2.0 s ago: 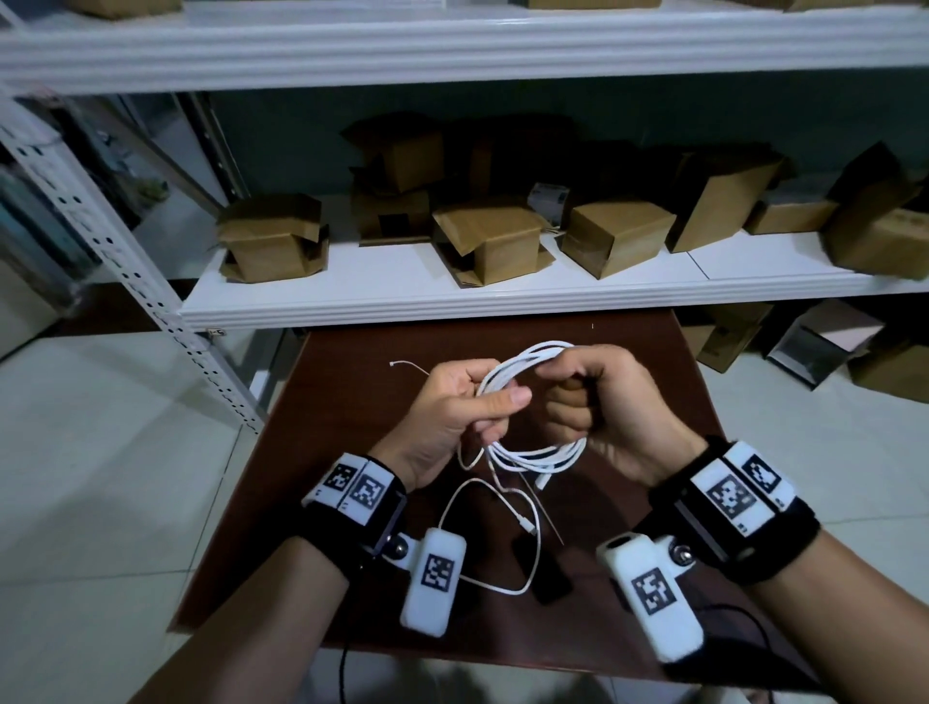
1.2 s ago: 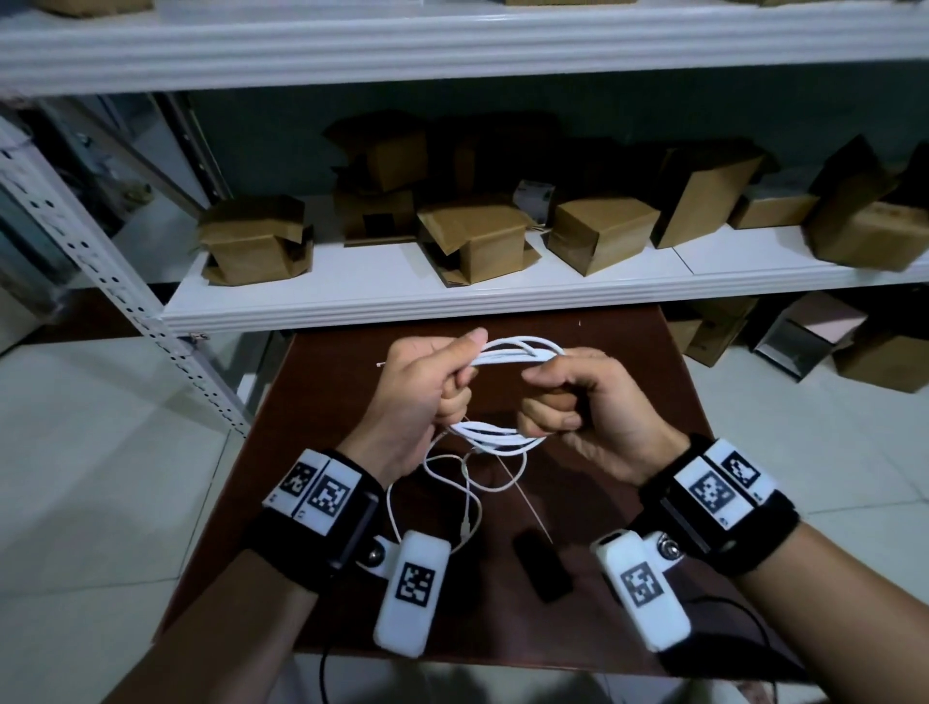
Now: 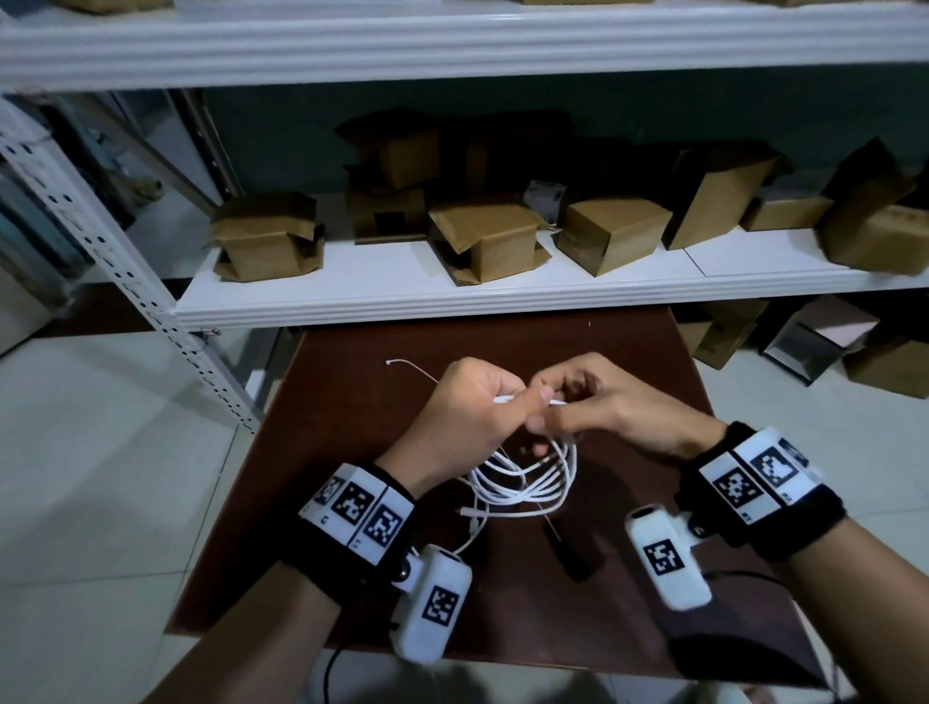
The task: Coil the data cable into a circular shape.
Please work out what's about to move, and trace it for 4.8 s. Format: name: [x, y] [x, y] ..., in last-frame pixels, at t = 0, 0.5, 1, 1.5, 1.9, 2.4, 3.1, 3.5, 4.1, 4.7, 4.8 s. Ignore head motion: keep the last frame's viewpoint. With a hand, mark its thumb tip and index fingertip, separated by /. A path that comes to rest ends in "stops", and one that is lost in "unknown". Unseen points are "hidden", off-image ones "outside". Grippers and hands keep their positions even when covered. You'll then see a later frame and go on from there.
white data cable: [523, 464] [522, 463] [554, 431] [579, 397] [573, 380] [568, 366] [552, 367] [544, 372] [524, 369] [539, 419] [540, 421]
left hand: [551, 392]/[508, 435] [533, 383]/[508, 423] [521, 411]/[514, 427] [514, 414]/[508, 460] [502, 456]/[522, 463] [522, 389]/[544, 382] [506, 389]/[526, 378] [502, 385]/[515, 375] [476, 344]/[486, 368] [510, 376]/[507, 403] [513, 379]/[510, 404]
right hand: [530, 428]/[546, 435] [510, 428]/[518, 436] [551, 387]/[604, 386] [592, 349]/[648, 344] [599, 328]/[653, 341] [599, 324]/[647, 339] [586, 329]/[630, 353] [580, 336]/[622, 364] [553, 352]/[585, 379] [527, 413]/[535, 416] [520, 384]/[544, 405]

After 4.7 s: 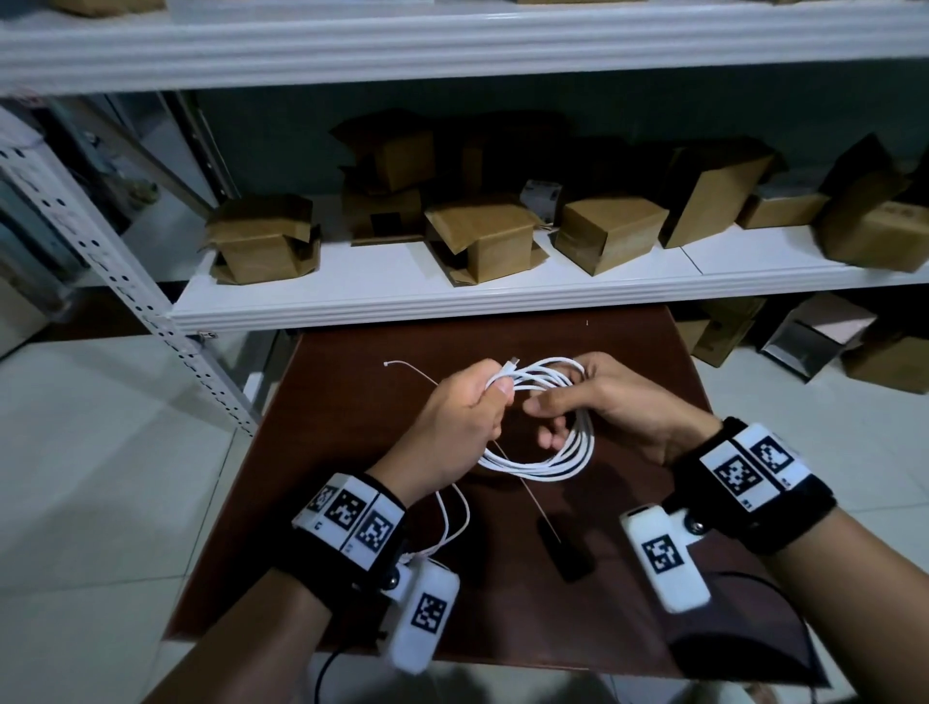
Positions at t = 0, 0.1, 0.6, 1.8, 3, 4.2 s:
white data cable: [537, 420] [538, 422] [524, 416] [549, 532] [543, 403] [549, 399]
left hand: [507, 377]/[505, 404] [511, 379]/[508, 405] [504, 360]/[509, 385] [548, 441]/[526, 478] [468, 359]/[473, 371] [503, 357]/[502, 357]
right hand: [525, 413]/[533, 416] [518, 385]/[542, 406] [537, 328]/[563, 380] [545, 503]/[571, 511] [541, 365]/[585, 379] [551, 358]/[598, 375]

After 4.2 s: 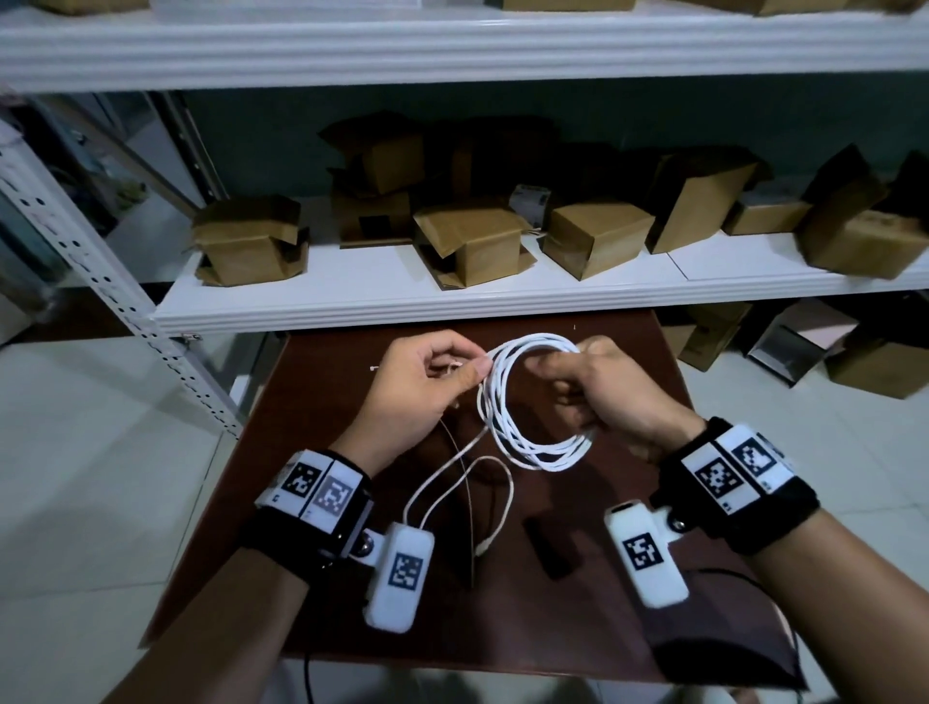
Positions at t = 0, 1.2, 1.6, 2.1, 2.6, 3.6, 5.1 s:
white data cable: [531, 404] [560, 360] [534, 383] [520, 394] [511, 392] [496, 370] [506, 388]
left hand: [486, 362]/[485, 361] [475, 493]/[475, 454] [476, 474]/[472, 439] [507, 466]/[476, 302] [504, 395]/[495, 397] [465, 327]/[462, 360] [484, 369]/[477, 382]
right hand: [533, 363]/[578, 381] [572, 326]/[608, 342] [540, 345]/[582, 364] [520, 359]/[563, 374] [520, 355]/[563, 369] [504, 351]/[546, 392] [518, 364]/[547, 368]

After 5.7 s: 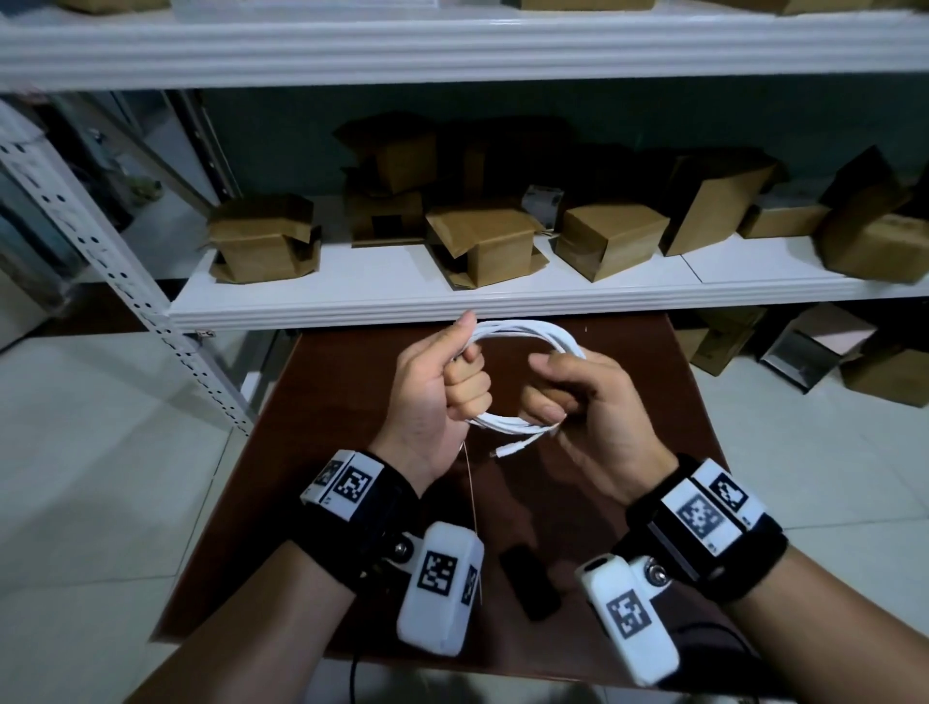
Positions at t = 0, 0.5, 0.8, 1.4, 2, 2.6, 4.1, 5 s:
white data cable: [520, 377] [521, 414] [513, 434] [511, 447] [509, 436] [545, 393] [535, 376] [525, 422]
left hand: [468, 316]/[465, 358] [499, 344]/[482, 381] [520, 367]/[498, 406] [527, 392]/[513, 404] [524, 379]/[509, 398] [533, 432]/[537, 401] [492, 345]/[517, 364] [498, 354]/[494, 398]
right hand: [531, 369]/[574, 384] [508, 411]/[546, 418] [506, 417]/[519, 417] [514, 437]/[503, 434] [519, 402]/[520, 420] [574, 347]/[625, 358] [565, 350]/[601, 380] [535, 382]/[547, 386]

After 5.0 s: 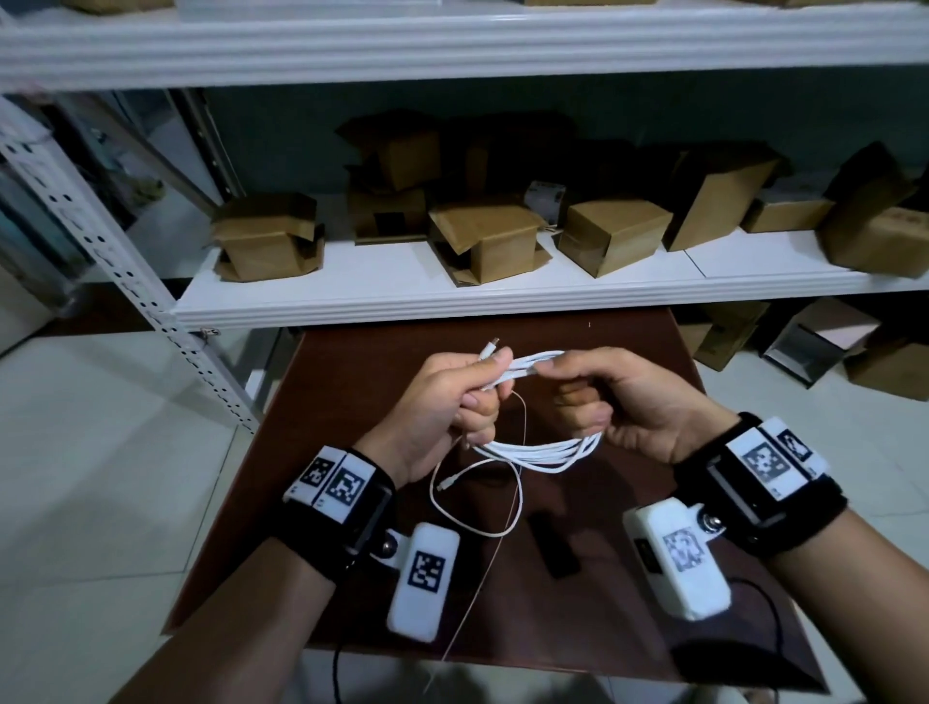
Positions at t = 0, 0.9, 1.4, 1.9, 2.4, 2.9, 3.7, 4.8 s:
white data cable: [531, 415] [522, 503] [519, 503] [538, 386] [507, 385] [507, 395] [508, 429] [532, 387]
left hand: [503, 348]/[500, 392] [535, 415]/[531, 420] [537, 406]/[524, 392] [501, 340]/[486, 377] [471, 335]/[447, 360] [482, 337]/[474, 364] [516, 357]/[500, 388] [494, 328]/[501, 367]
right hand: [540, 375]/[552, 379] [530, 486]/[534, 485] [511, 452]/[523, 465] [537, 370]/[578, 367] [525, 348]/[538, 406] [540, 344]/[510, 408] [504, 398]/[514, 414] [584, 316]/[604, 381]

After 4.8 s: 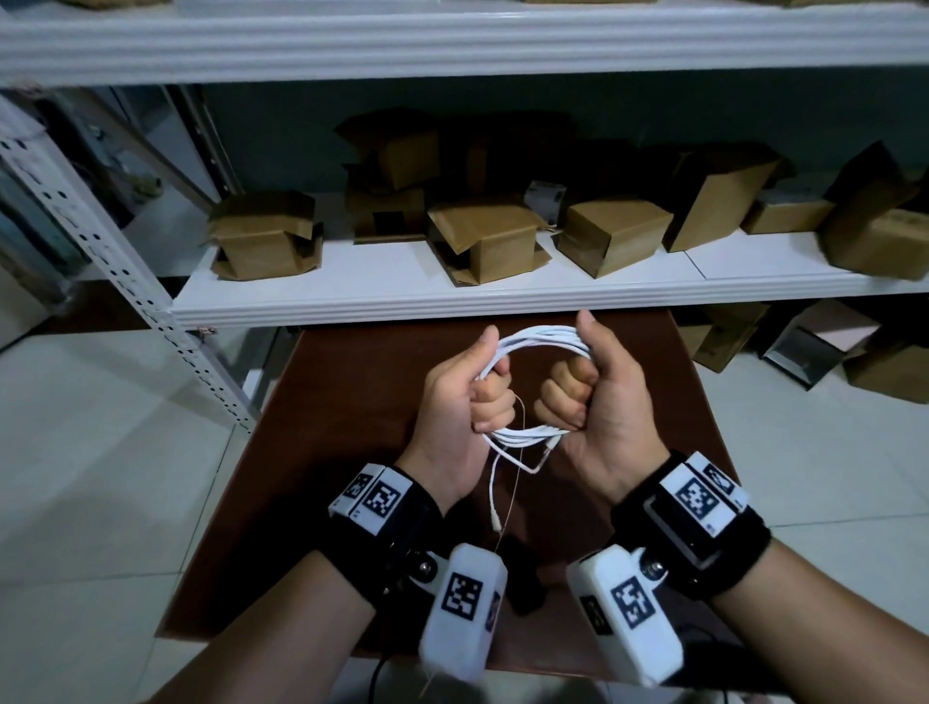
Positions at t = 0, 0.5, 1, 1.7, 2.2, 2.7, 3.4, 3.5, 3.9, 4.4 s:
white data cable: [531, 389] [527, 386] [515, 426] [523, 420] [545, 387] [549, 377] [571, 370] [570, 371] [564, 378] [530, 374]
left hand: [493, 328]/[499, 368] [488, 324]/[484, 364] [510, 349]/[486, 392] [532, 368]/[516, 378] [522, 356]/[530, 376] [478, 331]/[537, 356] [528, 405]/[546, 347] [528, 398]/[547, 355] [514, 370]/[546, 377] [479, 344]/[494, 371]
right hand: [584, 317]/[604, 383] [539, 365]/[570, 393] [509, 400]/[528, 396] [518, 403]/[519, 405] [558, 365]/[567, 359] [568, 355]/[609, 364] [586, 351]/[622, 363] [585, 352]/[619, 364] [575, 367]/[597, 369] [537, 366]/[569, 382]

